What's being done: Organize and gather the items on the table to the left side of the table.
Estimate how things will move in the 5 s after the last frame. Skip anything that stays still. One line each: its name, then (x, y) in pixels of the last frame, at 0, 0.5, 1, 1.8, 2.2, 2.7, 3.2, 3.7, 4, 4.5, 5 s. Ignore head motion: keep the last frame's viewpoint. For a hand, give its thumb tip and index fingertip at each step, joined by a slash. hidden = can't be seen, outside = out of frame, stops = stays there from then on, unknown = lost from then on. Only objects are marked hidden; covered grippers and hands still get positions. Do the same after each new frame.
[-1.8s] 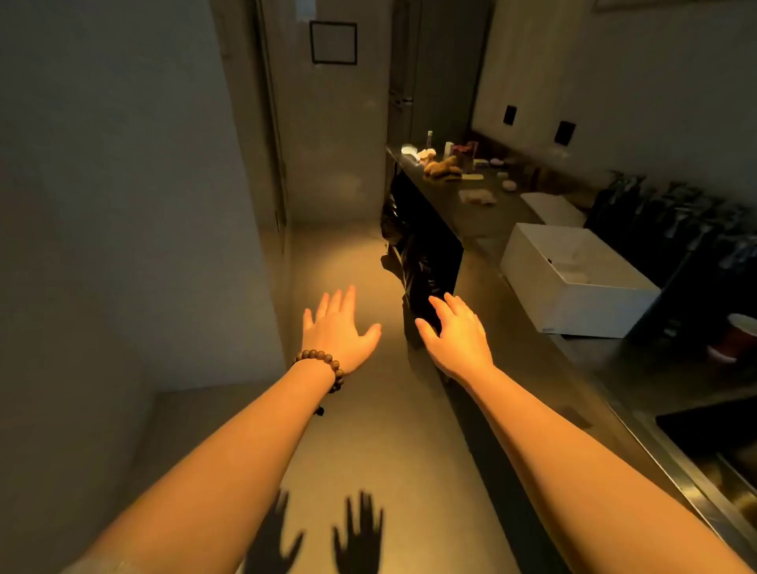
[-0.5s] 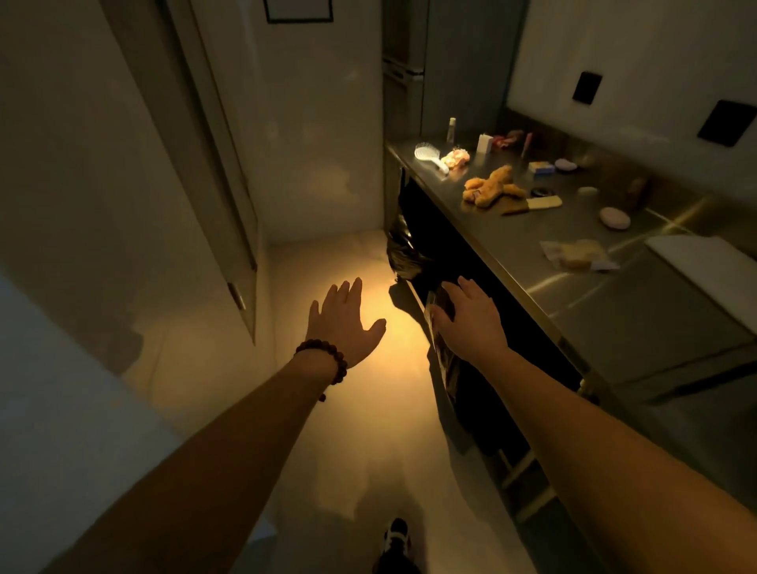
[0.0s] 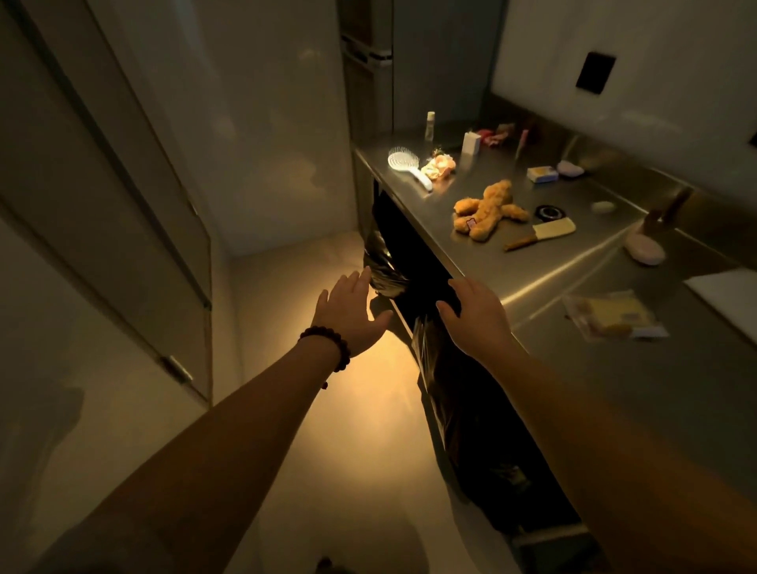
brown teddy bear: (488, 209) (488, 209) (488, 209) (491, 204) (502, 202) (536, 192) (548, 190) (547, 183) stops
light blue hairbrush: (408, 165) (408, 165) (408, 165) (408, 165) (408, 165) (408, 165) (408, 165) (408, 165) (408, 165) (414, 169) (459, 177)
pale pink floral scrunchie: (439, 167) (439, 167) (439, 167) (439, 167) (439, 167) (439, 167) (439, 167) (439, 167) (439, 167) (439, 164) (489, 177)
round black compact with gold ring: (549, 213) (549, 213) (549, 213) (549, 213) (549, 213) (569, 204) (583, 201) stops
left hand: (388, 307)/(365, 265) (407, 220)/(400, 190) (445, 185)/(453, 163) (480, 203)/(489, 180) (495, 203)/(505, 186) (527, 190)/(539, 178) (541, 189)/(551, 179) (499, 163)/(501, 154) (444, 158)/(443, 145) (430, 161)/(420, 151) (480, 174)/(481, 164)
right hand: (441, 299)/(451, 281) (450, 228)/(461, 224) (475, 196)/(493, 191) (488, 205)/(513, 188) (499, 200)/(519, 191) (532, 194)/(555, 193) (543, 197)/(565, 193) (507, 163)/(523, 155) (444, 163)/(455, 151) (428, 167)/(436, 159) (477, 179)/(491, 170)

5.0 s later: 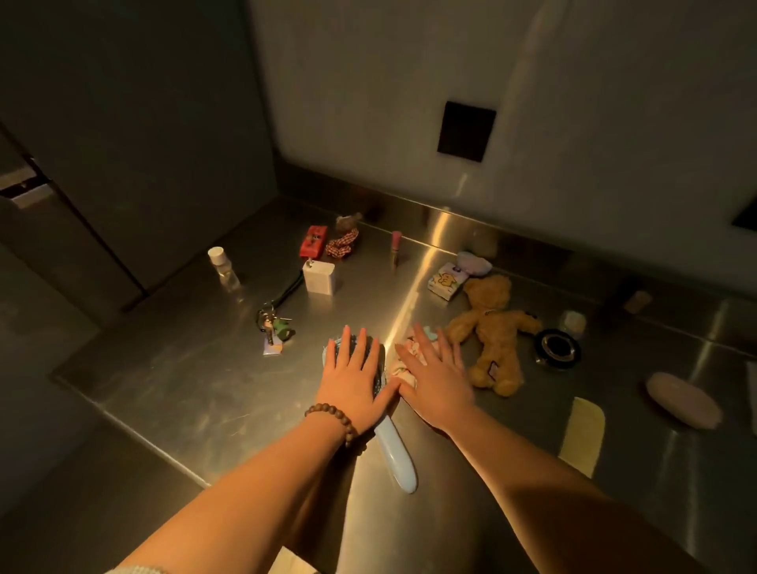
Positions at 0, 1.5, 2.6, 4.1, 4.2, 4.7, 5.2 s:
light blue hairbrush: (370, 400) (429, 310) stops
pale pink floral scrunchie: (410, 360) (477, 316) stops
white charger block: (318, 277) (318, 277) (435, 263) (577, 292) stops
keychain with green strap and charms: (273, 323) hidden (376, 267) (509, 275) (504, 271) (502, 280) (502, 280)
left hand: (402, 375)/(378, 334) (331, 304)/(294, 272) (404, 284)/(409, 256) (530, 278)/(517, 256) (517, 271)/(507, 251) (365, 303)/(344, 267) (253, 301)/(197, 263)
right hand: (393, 373)/(397, 336) (345, 297)/(353, 251) (438, 273)/(436, 248) (587, 298)/(591, 275) (585, 294)/(596, 270) (409, 302)/(415, 275) (280, 288)/(292, 254)

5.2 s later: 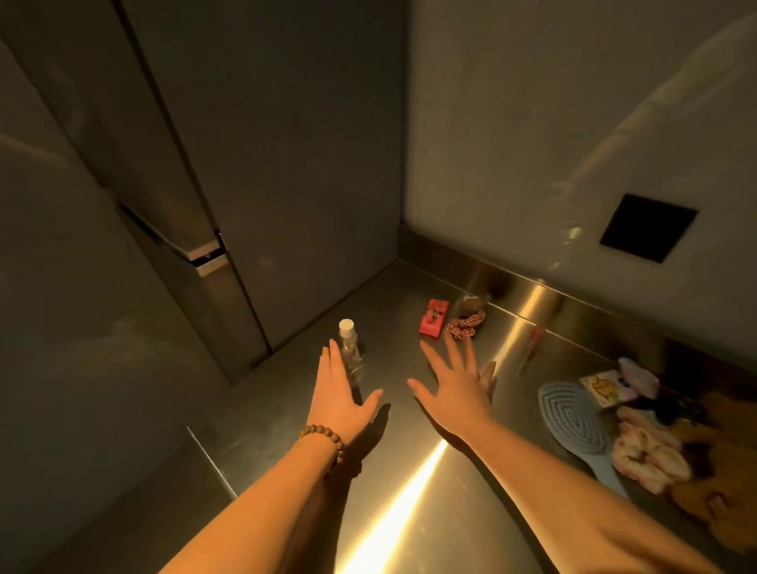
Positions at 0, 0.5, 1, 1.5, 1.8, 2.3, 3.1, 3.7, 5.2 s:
light blue hairbrush: (583, 431) (583, 431) (583, 431) (583, 431) (645, 461) (629, 471) stops
small clear bottle with white cap: (349, 342) (358, 328) (412, 346) (500, 378) (531, 373) (580, 355) (579, 354) (598, 338) (592, 337)
small red packet: (434, 317) (432, 314) (448, 360) (524, 413) (576, 409) (593, 383) stops
red checked scrunchie: (466, 323) (473, 311) (483, 339) (557, 390) (617, 392) (620, 388) (623, 383) stops
pink lip gloss tube: (532, 347) (532, 347) (532, 347) (532, 347) (532, 347) (532, 347) (532, 343) (565, 338) (575, 342)
left hand: (382, 388)/(333, 338) (372, 335)/(365, 319) (425, 352)/(415, 342) (524, 396)/(509, 377) (547, 388)/(541, 372) (581, 366)/(587, 349) (534, 358)/(522, 335) (571, 340)/(569, 340) outside
right hand: (410, 377)/(424, 338) (414, 316)/(431, 295) (439, 367)/(442, 340) (514, 422)/(512, 401) (562, 409)/(565, 381) (574, 390)/(593, 352) (574, 360)/(581, 328) (606, 340)/(606, 319) outside

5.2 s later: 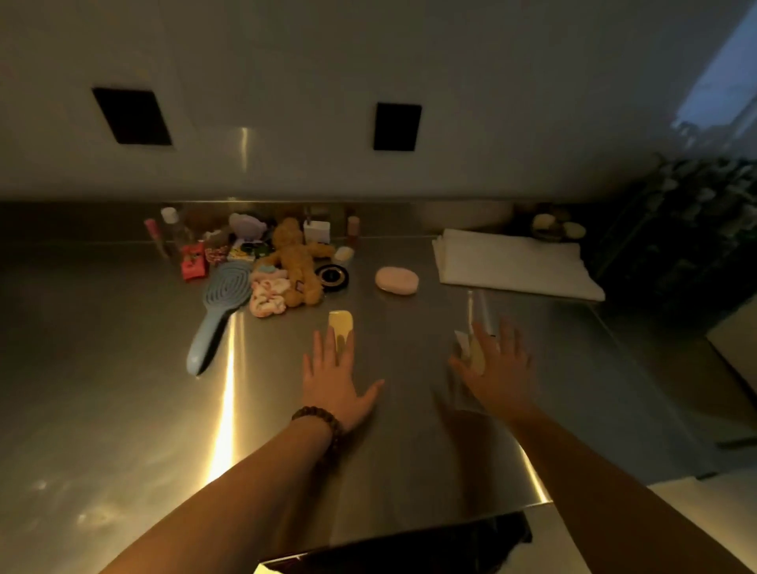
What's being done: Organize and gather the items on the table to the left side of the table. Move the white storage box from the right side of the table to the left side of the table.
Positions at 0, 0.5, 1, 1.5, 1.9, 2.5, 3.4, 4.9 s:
yellow comb with brown handle: (341, 331) (328, 334) (292, 305) (287, 322) stops
yellow item in clear plastic wrapper: (477, 352) (408, 345) (336, 302) (327, 307) stops
pink oval soap: (396, 281) (396, 281) (396, 281) (394, 278) (346, 272) stops
left hand: (381, 377)/(348, 328) (368, 378)/(340, 345) (309, 337)/(299, 312) (302, 307)/(247, 283) (303, 307)/(256, 288) (313, 304)/(273, 280) (505, 414)/(457, 356) outside
right hand: (451, 356)/(475, 321) (379, 366)/(399, 323) (306, 313)/(332, 289) (366, 282)/(403, 263) (321, 278)/(353, 255) (362, 296)/(386, 266) (528, 407)/(573, 364) outside

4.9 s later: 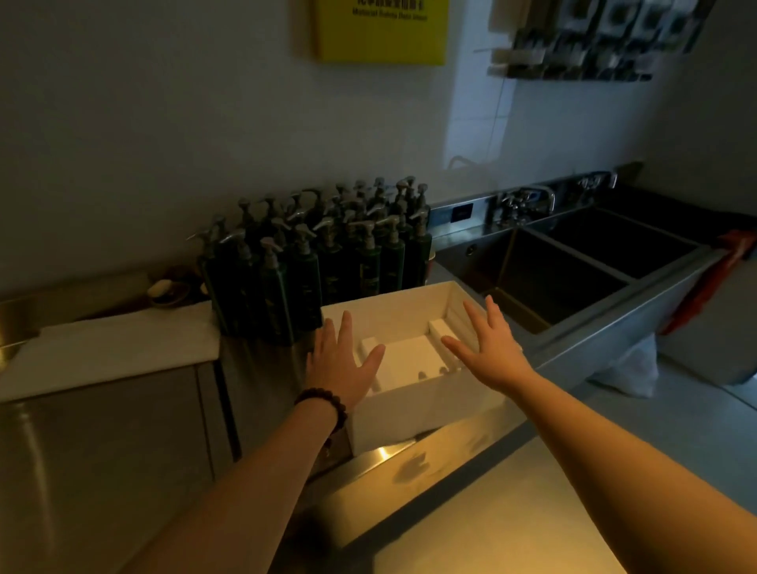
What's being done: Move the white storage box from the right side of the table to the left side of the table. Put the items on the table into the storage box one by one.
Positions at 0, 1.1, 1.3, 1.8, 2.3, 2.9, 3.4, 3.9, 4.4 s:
white storage box: (408, 361) (385, 366) (328, 385) outside hidden hidden outside outside hidden
left hand: (380, 344)/(345, 309) (346, 362)/(294, 332) (268, 393)/(194, 370) outside unknown
right hand: (443, 336)/(467, 298) (440, 324)/(438, 284) (375, 336)/(373, 286) outside unknown

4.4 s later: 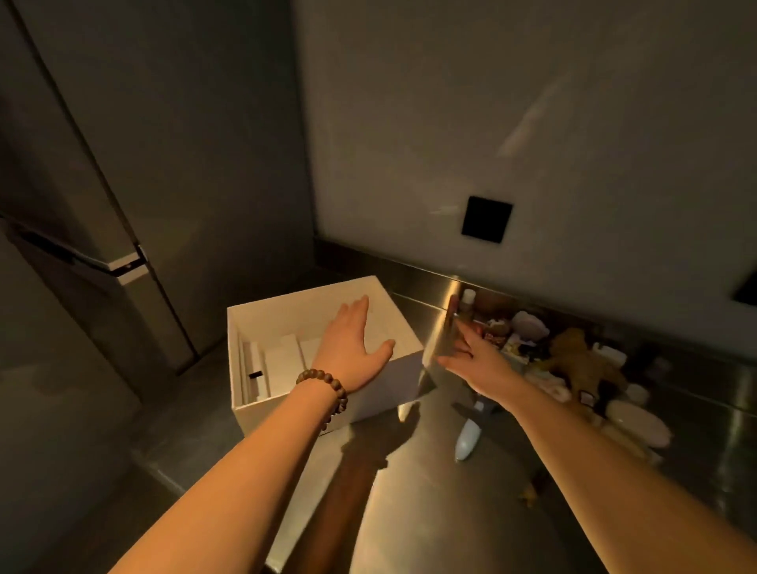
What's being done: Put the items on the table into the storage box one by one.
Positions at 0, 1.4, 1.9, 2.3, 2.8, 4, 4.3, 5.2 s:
brown teddy bear: (582, 366) (571, 363) (577, 343) (542, 294) (406, 269) (360, 276) (344, 289) (328, 338)
light blue hairbrush: (477, 420) (503, 381) (512, 374) (485, 312) (332, 302) (329, 351) (317, 350) (317, 350)
left hand: (394, 335)/(364, 290) (500, 406)/(489, 359) (491, 387)/(488, 357) (454, 327)/(453, 292) (317, 318)/(316, 288) (325, 374)/(328, 350) (322, 340)/(305, 310) (307, 333)/(305, 311)
right hand: (435, 358)/(447, 321) (575, 370)/(585, 351) (580, 354)/(592, 332) (546, 298)/(561, 275) (406, 274)/(416, 251) (358, 282)/(364, 257) (349, 295)/(355, 268) (336, 322)/(328, 321)

